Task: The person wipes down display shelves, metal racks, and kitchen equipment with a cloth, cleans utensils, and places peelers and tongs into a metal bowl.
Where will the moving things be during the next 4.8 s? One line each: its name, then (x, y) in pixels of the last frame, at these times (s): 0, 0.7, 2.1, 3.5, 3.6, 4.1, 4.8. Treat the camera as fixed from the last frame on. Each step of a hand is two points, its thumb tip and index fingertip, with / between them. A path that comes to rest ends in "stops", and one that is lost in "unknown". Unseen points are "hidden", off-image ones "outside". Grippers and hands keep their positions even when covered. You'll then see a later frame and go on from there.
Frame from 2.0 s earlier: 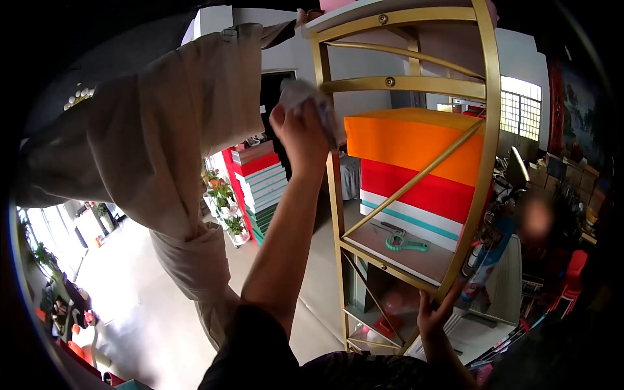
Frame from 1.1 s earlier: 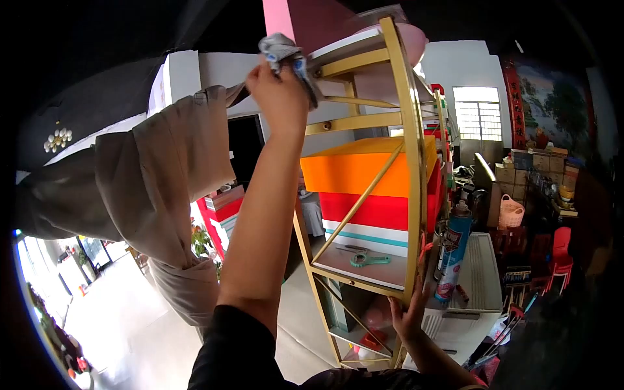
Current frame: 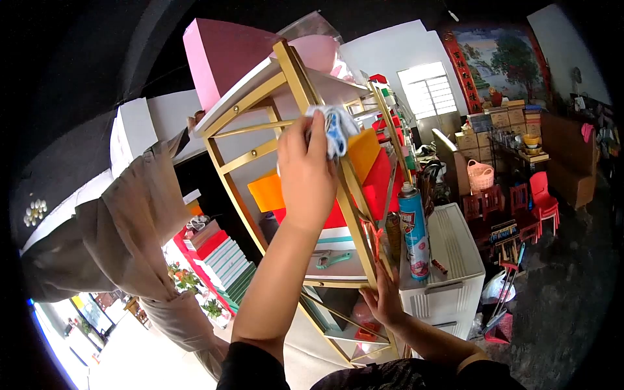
grey and blue cleaning cloth: (333, 129) (247, 299) (217, 388) hidden hidden hidden hidden
left hand: (321, 156)/(321, 115) (264, 305)/(224, 284) outside/(199, 389) unknown
right hand: (363, 290)/(378, 264) (309, 24)/(316, 24) outside/(237, 381) unknown

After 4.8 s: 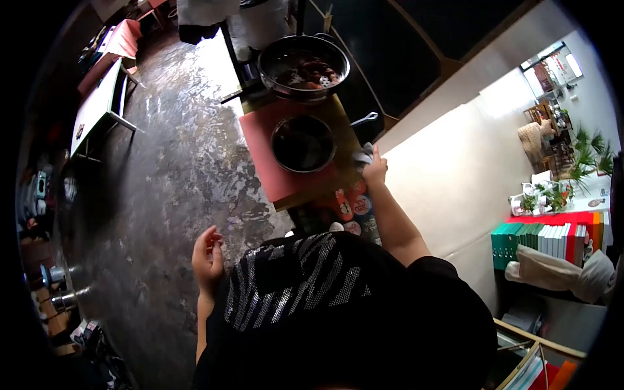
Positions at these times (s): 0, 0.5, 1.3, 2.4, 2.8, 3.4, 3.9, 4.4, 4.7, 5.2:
grey and blue cleaning cloth: (364, 156) (331, 185) (269, 213) (112, 216) (127, 128) outside outside outside outside outside
left hand: (216, 243)/(214, 228) (221, 279)/(214, 267) (241, 311)/(231, 303) (116, 221)/(129, 207) (95, 172)/(102, 164) (111, 105)/(117, 101) (115, 69)/(120, 67) outside outside outside
right hand: (368, 165)/(375, 147) (324, 212)/(326, 200) (282, 228)/(283, 220) (123, 222)/(108, 207) (125, 119)/(123, 122) outside outside outside outside outside

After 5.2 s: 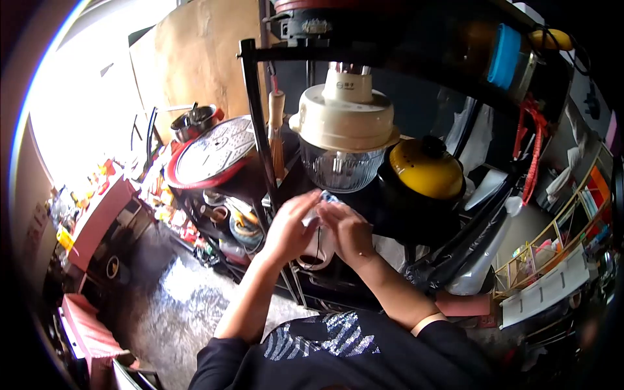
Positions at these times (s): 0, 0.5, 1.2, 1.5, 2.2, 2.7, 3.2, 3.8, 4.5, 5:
grey and blue cleaning cloth: (323, 203) (313, 47) (364, 55) (414, 52) (227, 87) (254, 195) (275, 243) (338, 214) (297, 212) (240, 206)
left hand: (315, 220)/(319, 195) (271, 119)/(247, 94) (272, 117)/(249, 94) (272, 118)/(248, 95) (219, 123)/(246, 104) (270, 135)/(270, 122) (271, 136)/(270, 127) (272, 137)/(266, 125) (261, 214)/(253, 189) (215, 222)/(211, 204)
right hand: (332, 220)/(325, 213) (334, 71)/(326, 46) (391, 52)/(382, 38) (427, 52)/(438, 56) (245, 107)/(232, 86) (266, 203)/(256, 191) (281, 253)/(274, 244) (350, 228)/(342, 216) (311, 227)/(300, 207) (255, 217)/(240, 205)

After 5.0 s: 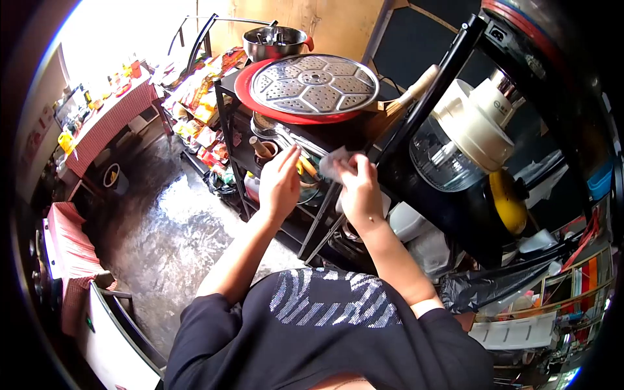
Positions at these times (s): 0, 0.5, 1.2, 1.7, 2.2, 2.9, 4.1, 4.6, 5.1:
grey and blue cleaning cloth: (335, 164) (317, 142) (315, 78) (334, 81) (238, 133) (230, 72) (251, 107) (291, 144) (231, 84)
left hand: (294, 171)/(299, 149) (288, 163)/(289, 148) (283, 121)/(281, 99) (264, 116)/(262, 92) (243, 163)/(251, 145) (189, 115)/(196, 109) (219, 103)/(223, 95) stops
right hand: (349, 182)/(337, 163) (327, 157)/(318, 138) (312, 69)/(318, 69) (352, 70)/(329, 57) (230, 179)/(230, 140) (227, 70)/(228, 70) (247, 127)/(246, 117) (292, 151)/(297, 139) (229, 97)/(229, 86)

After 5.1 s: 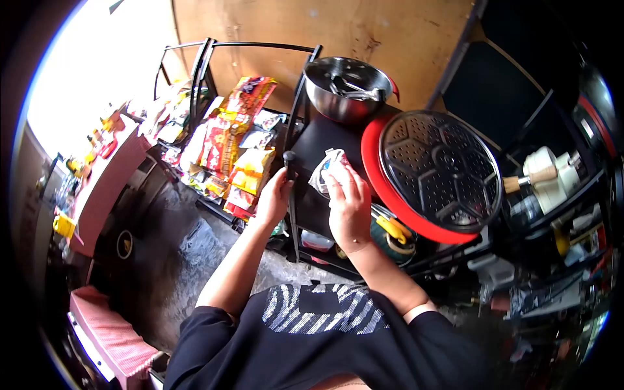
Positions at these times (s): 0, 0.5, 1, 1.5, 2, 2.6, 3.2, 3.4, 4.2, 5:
grey and blue cleaning cloth: (329, 170) (290, 160) (245, 124) (286, 73) (301, 46) (288, 42) (224, 42) (212, 43) (202, 45) (198, 75)
left hand: (291, 182)/(291, 169) (288, 193)/(288, 175) (195, 192)/(202, 177) (186, 159)/(188, 136) (206, 74)/(199, 58) (204, 80)/(202, 67) (203, 81)/(201, 67) (203, 82)/(201, 68) (201, 98)/(190, 83) (188, 89)/(199, 88)
right hand: (334, 192)/(328, 174) (308, 181)/(299, 160) (244, 139)/(253, 124) (289, 88)/(292, 72) (302, 63)/(308, 46) (293, 45)/(292, 37) (229, 44)/(230, 38) (217, 43)/(216, 38) (197, 50)/(203, 40) (195, 84)/(197, 72)

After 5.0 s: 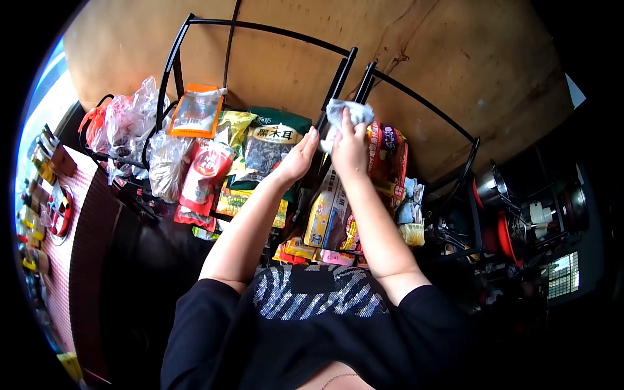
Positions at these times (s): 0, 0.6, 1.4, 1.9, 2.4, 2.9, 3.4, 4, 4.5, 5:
grey and blue cleaning cloth: (346, 117) (334, 87) (342, 56) (238, 25) (171, 49) (154, 115) (140, 117) (72, 215) (64, 220) (80, 173)
left hand: (313, 135)/(314, 129) (320, 193)/(298, 172) (179, 142)/(158, 127) (159, 114)/(155, 99) (158, 121)/(161, 110) (124, 125)/(127, 117) (109, 192)/(110, 184) (67, 210)/(69, 202) (54, 212)/(58, 208) (62, 252)/(63, 254)
right hand: (338, 133)/(345, 111) (337, 98)/(347, 76) (347, 56)/(344, 50) (238, 27)/(236, 21) (166, 62)/(165, 50) (149, 120)/(151, 118) (142, 109)/(139, 108) (73, 227)/(72, 199) (65, 211)/(67, 214) (73, 180)/(76, 167)

